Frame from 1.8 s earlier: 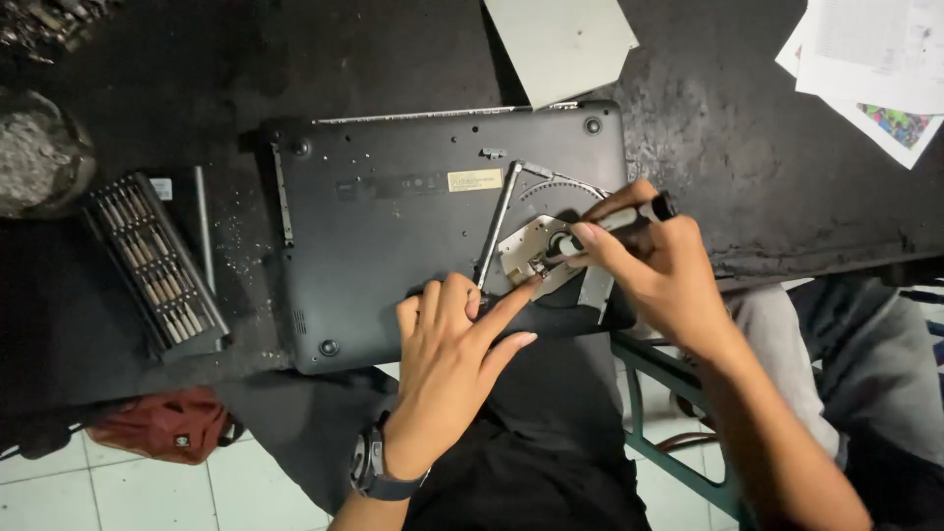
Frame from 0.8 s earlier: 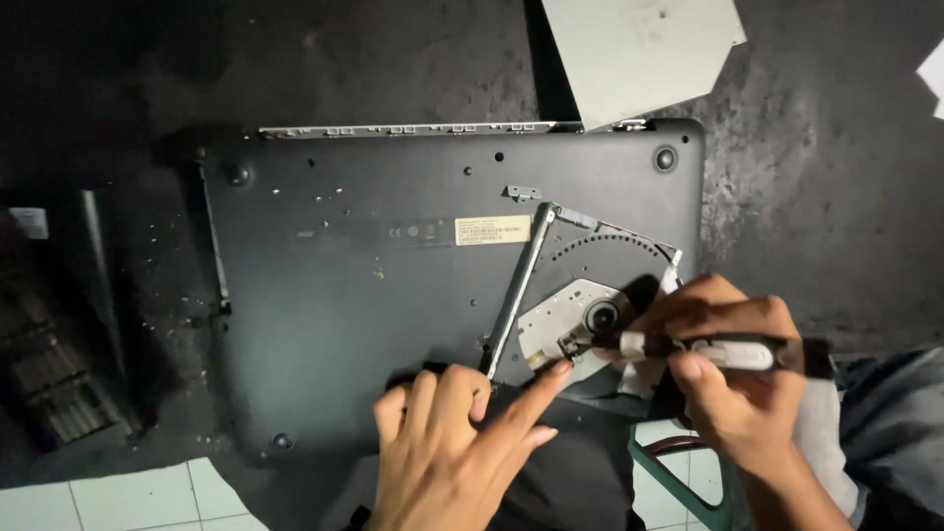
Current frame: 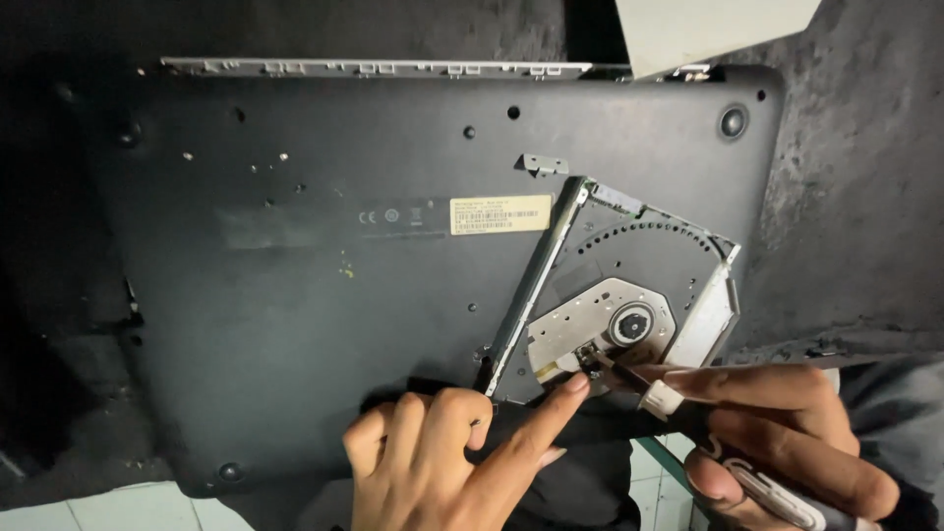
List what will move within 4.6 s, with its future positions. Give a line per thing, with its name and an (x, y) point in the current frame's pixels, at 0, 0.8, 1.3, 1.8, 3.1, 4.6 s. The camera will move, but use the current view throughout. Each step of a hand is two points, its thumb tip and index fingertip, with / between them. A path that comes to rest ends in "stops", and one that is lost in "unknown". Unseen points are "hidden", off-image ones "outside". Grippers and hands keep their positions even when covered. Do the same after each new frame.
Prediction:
black and white screwdriver: (723, 454) (804, 432) (892, 440) outside (665, 506) outside
laptop optical disc drive: (617, 307) (620, 307) (644, 352) (603, 482) (535, 422) (555, 399)
small metal screwdriver bit: hidden (579, 380) hidden hidden (438, 478) hidden
left hand: (556, 411)/(571, 369) (554, 420)/(592, 388) outside/(417, 514) outside outside/(462, 527) (539, 213)/(525, 213)
right hand: (696, 463)/(753, 426) (808, 462)/(759, 396) (880, 505)/(897, 395) outside (626, 524)/(632, 494) outside

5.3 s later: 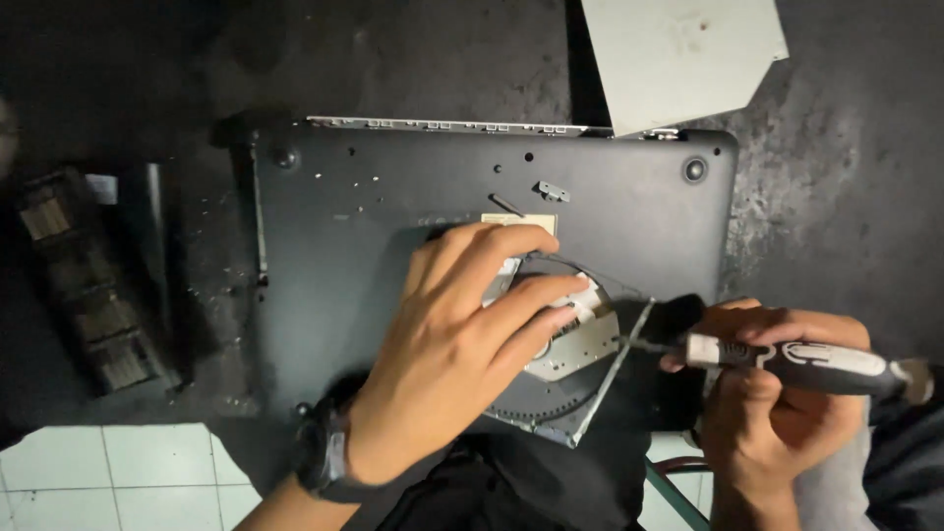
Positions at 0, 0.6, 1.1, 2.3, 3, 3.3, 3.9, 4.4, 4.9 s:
black and white screwdriver: (789, 363) (719, 346) (715, 334) (727, 374) (730, 379) (735, 382) (717, 365) (717, 372) (705, 359)
left hand: (565, 304)/(575, 291) (555, 303)/(560, 280) (546, 299)/(556, 282) (542, 310)/(546, 285) (518, 305)/(539, 285) (520, 305)/(536, 289) (530, 307)/(539, 287) (535, 310)/(542, 288) (542, 315)/(548, 308)
right hand: (753, 366)/(757, 343) (661, 352)/(679, 324) (653, 350)/(674, 323) (645, 367)/(667, 354) (645, 373)/(668, 362) (643, 367)/(666, 354) (649, 372)/(687, 333) (651, 379)/(685, 335) (635, 353)/(673, 333)

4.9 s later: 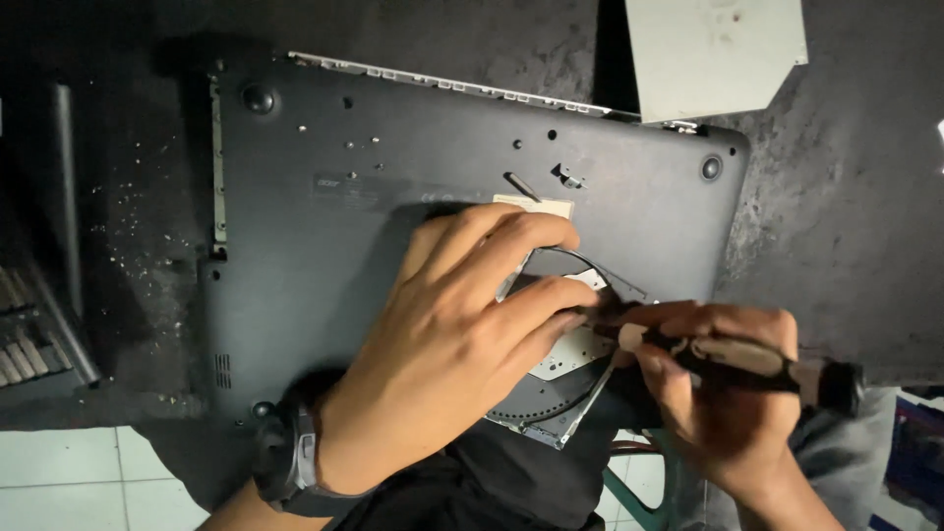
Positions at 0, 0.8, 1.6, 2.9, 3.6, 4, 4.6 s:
black and white screwdriver: (726, 358) (714, 337) (725, 314) (738, 335) (748, 357) (746, 354) (748, 348)
laptop optical disc drive: (565, 348) (591, 357) (599, 420) (568, 414) (564, 418) stops
left hand: (561, 306)/(574, 299) (552, 320)/(567, 319) (583, 283)/(560, 349) (529, 287)/(530, 357) (565, 312)/(554, 348) (567, 305)/(552, 344) (569, 313)/(557, 339)
right hand: (651, 350)/(691, 330) (648, 337)/(667, 310) (650, 321)/(663, 327) (653, 325)/(652, 314) (656, 337)/(696, 319) (651, 337)/(678, 323) (654, 326)/(655, 324)

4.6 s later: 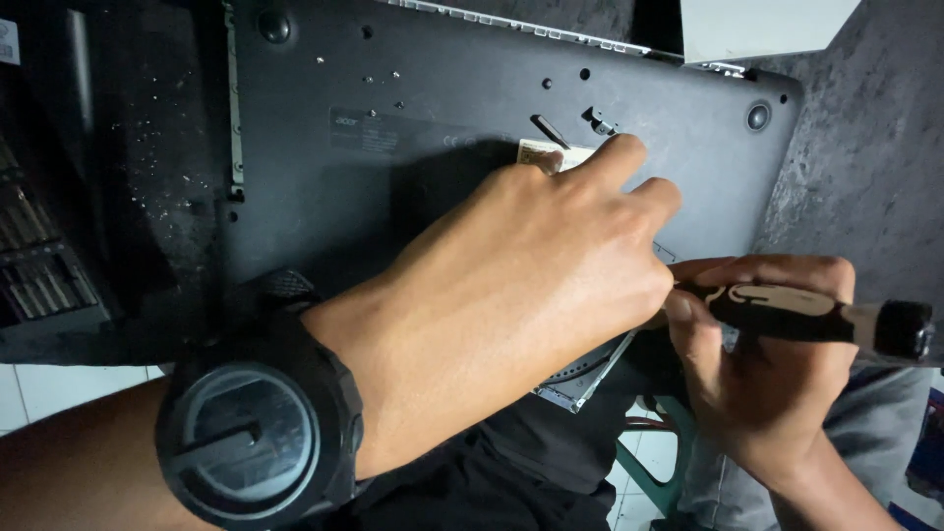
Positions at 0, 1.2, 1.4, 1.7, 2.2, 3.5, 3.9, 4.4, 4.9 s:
black and white screwdriver: (789, 311) (688, 416) (665, 428) (659, 430) (691, 417) (773, 322) (779, 316) (789, 318) (803, 316)
laptop optical disc drive: (581, 375) (578, 367) (574, 371) (576, 372) (575, 369) (594, 343) (593, 321) (591, 320) (588, 311)
left hand: (596, 270)/(582, 296) (565, 276)/(557, 297) (567, 271)/(555, 303) (568, 265)/(554, 304) (560, 262)/(549, 299) (548, 249)/(535, 304) (563, 270)/(525, 290) (559, 267)/(529, 293) (564, 250)/(564, 287)
right hand: (687, 286)/(687, 287) (623, 352)/(683, 361) (603, 376)/(658, 379) (603, 376)/(655, 375) (628, 346)/(647, 342) (695, 311)/(738, 297) (703, 310)/(745, 291) (722, 314)/(767, 289) (733, 310)/(774, 290)

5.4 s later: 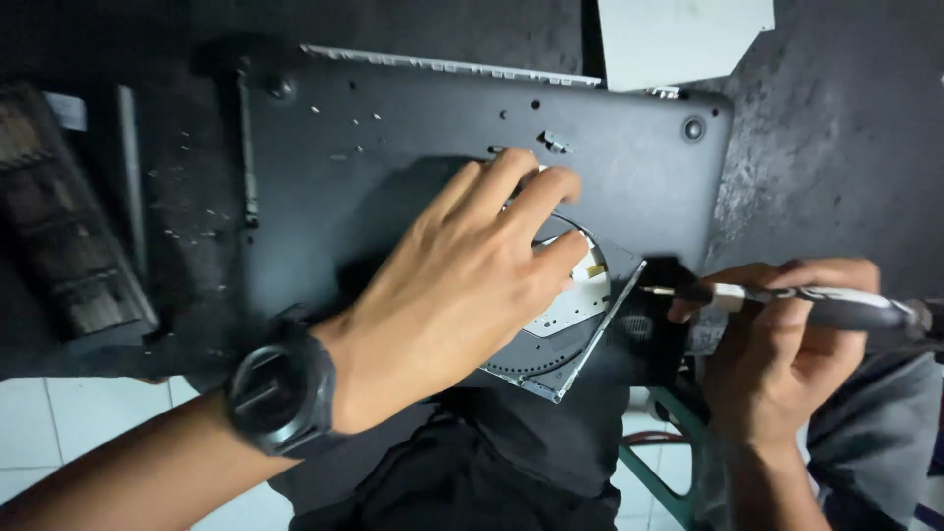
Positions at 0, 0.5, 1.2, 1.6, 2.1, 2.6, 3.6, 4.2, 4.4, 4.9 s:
black and white screwdriver: (811, 307) (762, 218) (742, 221) stops
laptop optical disc drive: (552, 310) (548, 314) (538, 332) (527, 358) (532, 362) (707, 463) (517, 274) (630, 224) (647, 360) (683, 432)
left hand: (509, 251)/(534, 263) (557, 407)/(548, 385) (498, 498)/(502, 430) (529, 467)/(490, 392) (526, 442)/(488, 423) (565, 487)/(599, 488) (423, 357)/(422, 282) (219, 231)/(418, 94) (342, 213)/(533, 116) (333, 205)/(536, 64)
right hand: (784, 295)/(783, 286) (731, 236)/(813, 166) (580, 316)/(576, 270) (577, 321)/(567, 304) (573, 305)/(576, 205) (682, 325)/(654, 201) (640, 427)/(883, 167) (673, 301)/(674, 306) (703, 357)/(636, 291) (903, 524)/(792, 438)

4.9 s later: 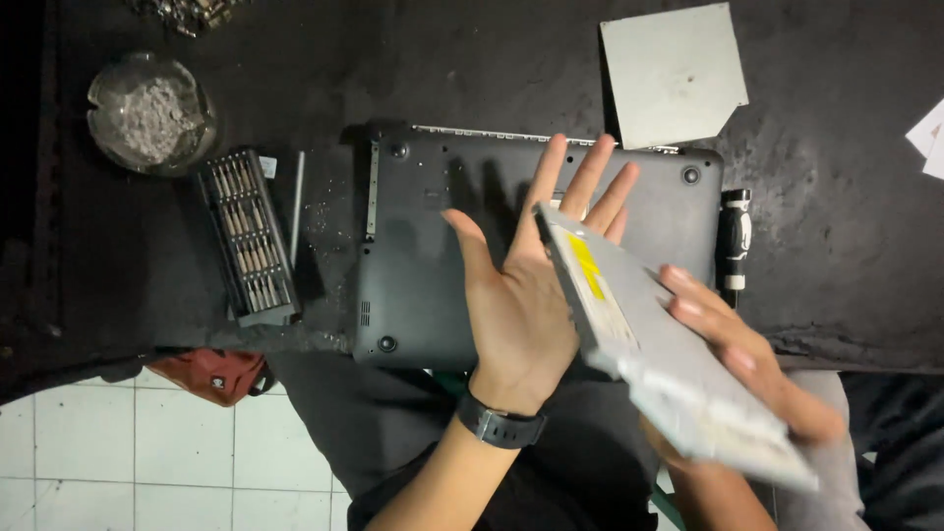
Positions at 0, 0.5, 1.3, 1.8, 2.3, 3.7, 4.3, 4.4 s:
laptop optical disc drive: (664, 347) (642, 291) (596, 281) (590, 271) stops
tiny screw: hidden (469, 372) (504, 385) hidden hidden hidden hidden hidden
left hand: (450, 209)/(566, 133) (300, 296)/(409, 184) (345, 309)/(461, 205) (376, 371)/(477, 275) (425, 377)/(514, 295) (559, 278)/(596, 272) (585, 272)/(586, 278) (583, 274)/(587, 275)
right hand: (832, 424)/(738, 354) (692, 287)/(732, 242) (617, 282)/(654, 248) (528, 432)/(513, 414) (536, 414)/(525, 408) (633, 289)/(641, 286) (612, 296)/(621, 287) (608, 295)/(619, 286)

